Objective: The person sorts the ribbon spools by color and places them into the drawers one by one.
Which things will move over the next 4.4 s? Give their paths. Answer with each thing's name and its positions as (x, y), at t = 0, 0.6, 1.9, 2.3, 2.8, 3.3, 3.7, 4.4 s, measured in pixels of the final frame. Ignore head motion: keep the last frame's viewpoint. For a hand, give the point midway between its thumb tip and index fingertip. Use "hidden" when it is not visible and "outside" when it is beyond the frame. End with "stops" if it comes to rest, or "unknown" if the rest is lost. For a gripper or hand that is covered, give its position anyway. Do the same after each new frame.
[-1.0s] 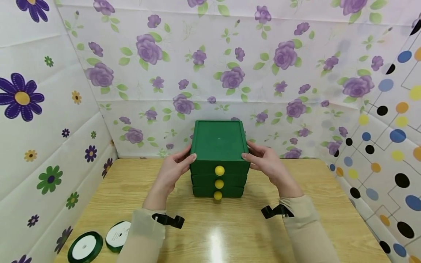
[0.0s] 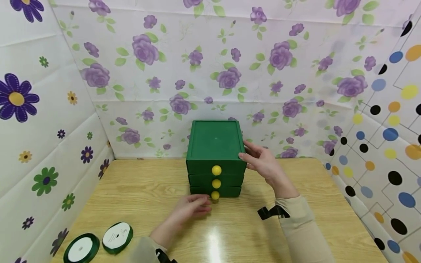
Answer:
green bottom drawer with yellow knob: (215, 192) (216, 191) (216, 202) (217, 205) (216, 207) (216, 209) stops
left hand: (206, 196) (213, 194) (215, 211) (216, 217) (216, 224) (216, 226) (216, 230) (211, 241)

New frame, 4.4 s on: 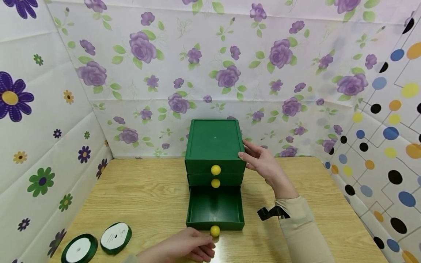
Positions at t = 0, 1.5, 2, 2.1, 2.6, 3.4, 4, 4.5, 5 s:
green ribbon spool with wide white label: (115, 238) (115, 238) (120, 237) (120, 237) (120, 237) (125, 233) (142, 223) (174, 209) (189, 204)
left hand: (211, 241) (135, 230) (128, 238) (127, 238) (125, 237) (131, 231) (148, 219) (179, 206) (192, 201)

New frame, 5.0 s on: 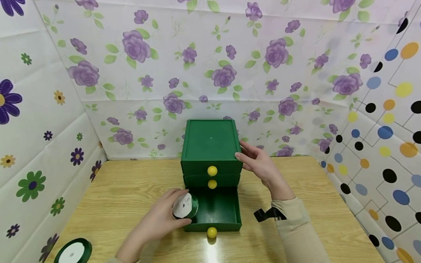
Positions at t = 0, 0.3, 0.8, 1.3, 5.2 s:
green ribbon spool with wide white label: (185, 207) (201, 203) (228, 205) (228, 210) (226, 210)
green ribbon spool with smaller white center: (72, 254) (72, 254) (72, 254) (72, 254) (90, 242)
left hand: (189, 202) (204, 199) (229, 204) (229, 206) (97, 239)

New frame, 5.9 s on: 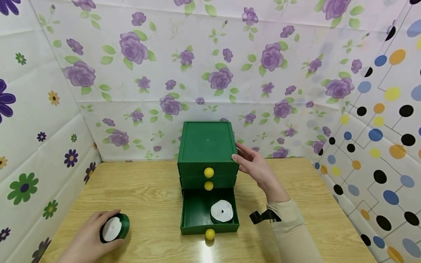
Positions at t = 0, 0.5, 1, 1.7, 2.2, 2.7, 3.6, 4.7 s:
green ribbon spool with smaller white center: (114, 229) (148, 220) (187, 211) (201, 208) (200, 211) (200, 212) (200, 203) (200, 203)
left hand: (124, 221) (155, 214) (191, 208) (203, 205) (201, 209) (202, 211) (204, 231) (208, 237)

